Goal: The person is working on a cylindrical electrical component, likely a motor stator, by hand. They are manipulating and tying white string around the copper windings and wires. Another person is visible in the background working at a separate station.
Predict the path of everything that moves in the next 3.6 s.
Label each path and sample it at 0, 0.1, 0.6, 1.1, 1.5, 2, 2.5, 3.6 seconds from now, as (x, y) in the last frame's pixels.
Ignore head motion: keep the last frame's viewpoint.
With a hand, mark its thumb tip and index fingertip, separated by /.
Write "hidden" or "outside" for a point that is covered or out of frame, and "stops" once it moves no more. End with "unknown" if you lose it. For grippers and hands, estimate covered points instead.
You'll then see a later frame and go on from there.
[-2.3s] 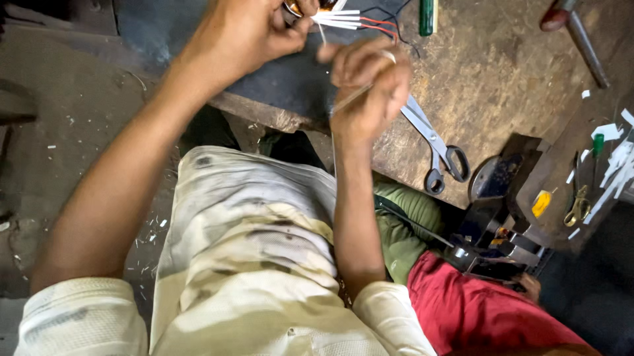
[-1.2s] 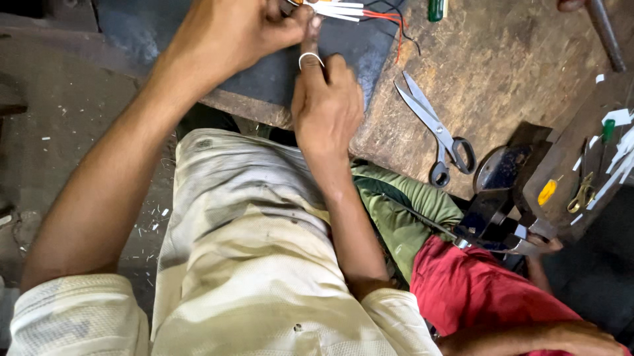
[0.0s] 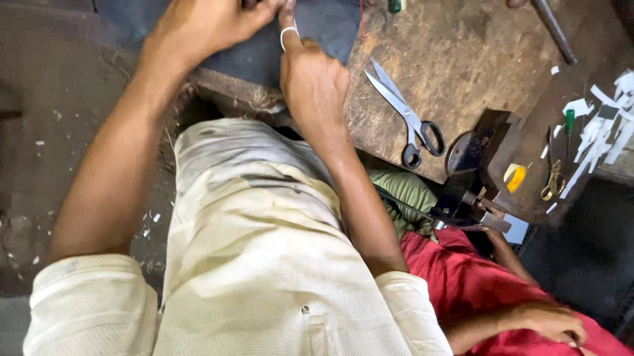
white string: (288, 31) (289, 38) (297, 43) (350, 45) (348, 40) (366, 83) (285, 100) (285, 100)
left hand: (272, 8)/(254, 3) (270, 6)/outside (278, 6)/outside (269, 13)/(270, 1) (277, 26)/(271, 0) (271, 42)/(267, 18) (271, 36)/(269, 10) (270, 34)/(270, 2)
right hand: (290, 53)/(288, 4) (294, 58)/(287, 9) (295, 57)/(284, 15) (325, 22)/(333, 12) (321, 18)/(337, 9) (426, 107)/(396, 88) (294, 36)/(284, 21) (292, 30)/(280, 3)

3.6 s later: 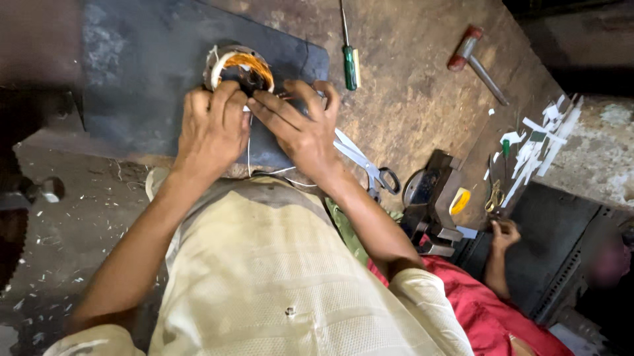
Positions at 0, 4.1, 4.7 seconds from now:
motor stator with copper windings and lead wires: (240, 73) (219, 68) (224, 87)
white string: (260, 174) (294, 212) (249, 187)
left hand: (246, 116)/(243, 94) (186, 108)/(187, 89) (210, 121)/(203, 117)
right hand: (266, 118)/(254, 100) (351, 276)/(357, 279) (275, 180)/(286, 184)

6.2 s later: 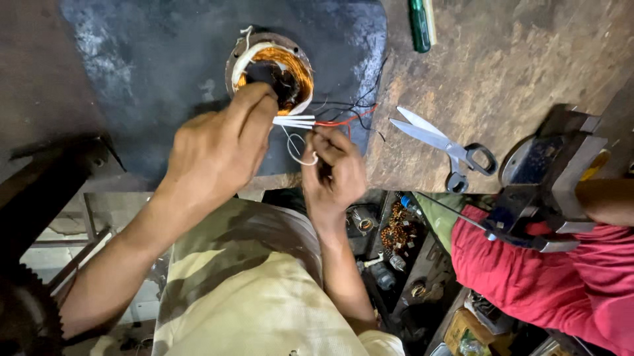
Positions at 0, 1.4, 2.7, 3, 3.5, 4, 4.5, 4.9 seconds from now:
motor stator with copper windings and lead wires: (269, 75) (283, 94) (279, 83) (281, 87) (284, 93) (290, 85) (297, 73) (290, 78)
white string: (299, 156) (307, 264) (307, 264) (307, 264) (302, 189) (359, 231) (365, 234) (369, 237)
left hand: (263, 132)/(270, 98) (281, 137)/(278, 117) (276, 128)/(270, 110) (276, 132)/(278, 117) (280, 129)/(281, 119) (283, 123)/(285, 110) (282, 110)/(279, 111) (281, 112)/(273, 107)
right hand: (306, 138)/(318, 144) (307, 138)/(310, 128) (329, 138)/(336, 135) (320, 172)/(323, 167) (295, 128)/(310, 116) (341, 175)/(337, 150) (296, 144)/(303, 132) (301, 139)/(316, 126)

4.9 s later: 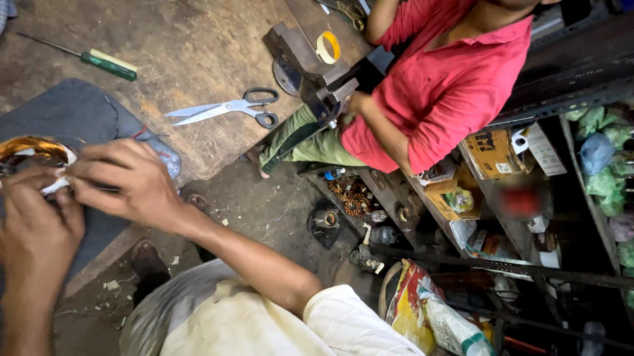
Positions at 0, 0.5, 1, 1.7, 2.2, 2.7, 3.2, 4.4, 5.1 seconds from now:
motor stator with copper windings and lead wires: (35, 163) outside outside outside outside outside outside outside outside
white string: (110, 191) (121, 190) (240, 169) (48, 255) (3, 237) outside (28, 235) (8, 254) (9, 248)
left hand: (59, 188)/(46, 190) (38, 197)/(10, 185) (41, 205)/(9, 196) (30, 211)/(1, 203) (24, 210)/(4, 204) (42, 215)/(17, 207) (25, 217)/(10, 215) (14, 219)/outside (8, 221)/outside
right hand: (73, 188)/(73, 172) (267, 174)/(274, 172) (364, 192)/(366, 198) (49, 197)/(25, 187) (46, 183)/(27, 179) (68, 196)/(64, 183) (105, 199)/(104, 203) (38, 192)/(9, 190) (83, 210)/(31, 198)

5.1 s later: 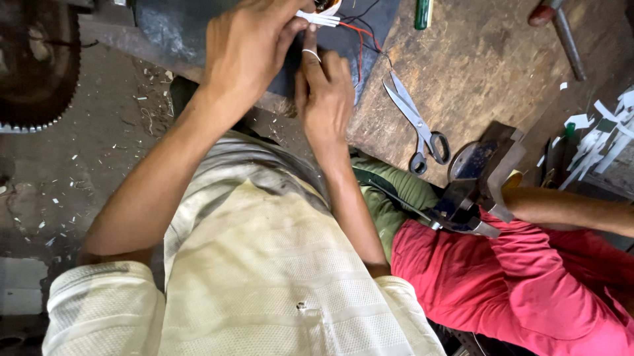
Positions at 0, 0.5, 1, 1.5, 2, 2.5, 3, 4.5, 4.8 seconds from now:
motor stator with copper windings and lead wires: (321, 5) (320, 0) (320, 1) (317, 4) (327, 1) outside outside outside outside
white string: (311, 53) (342, 55) (324, 93) (326, 82) (320, 51) (318, 76) (314, 75) (375, 177) (382, 201)
left hand: (293, 24)/(305, 3) (293, 28)/(303, 8) (293, 29)/(301, 9) (297, 10)/outside (296, 15)/(306, 2) (293, 16)/outside (291, 17)/outside (287, 23)/outside (284, 22)/outside
right hand: (303, 70)/(311, 29) (324, 47)/(331, 33) (313, 35)/(323, 16) (318, 29)/(325, 5) (326, 57)/(313, 21) (309, 28)/outside (301, 15)/(307, 3) (466, 288)/(464, 288) (483, 333)/(487, 333)

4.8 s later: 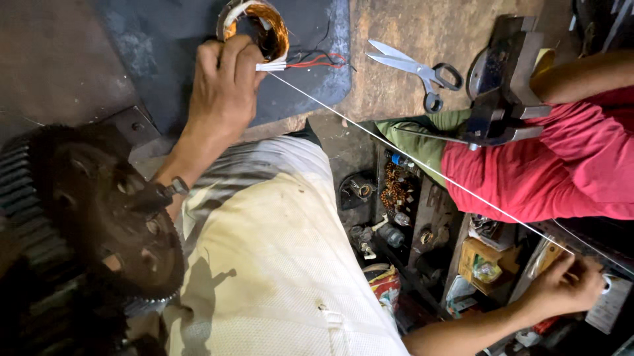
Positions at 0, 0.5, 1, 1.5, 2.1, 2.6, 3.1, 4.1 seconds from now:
white string: (421, 163) (437, 175) (435, 152) (309, 39) (312, 36) (315, 34) (311, 18) (305, 15)
left hand: (261, 74)/(255, 54) (258, 77)/(251, 55) (262, 85)/(257, 63) (263, 80)/(263, 65) (265, 71)/(256, 61) (264, 64)/(249, 53) (262, 80)/(257, 57) (264, 77)/(257, 58)
right hand: (563, 262)/(568, 261) (599, 258)/(630, 266) (602, 174)/(602, 168) (310, 29)/(307, 17) (293, 27)/outside (364, 47)/(355, 44) outside/(413, 11) (374, 55)/(370, 59)

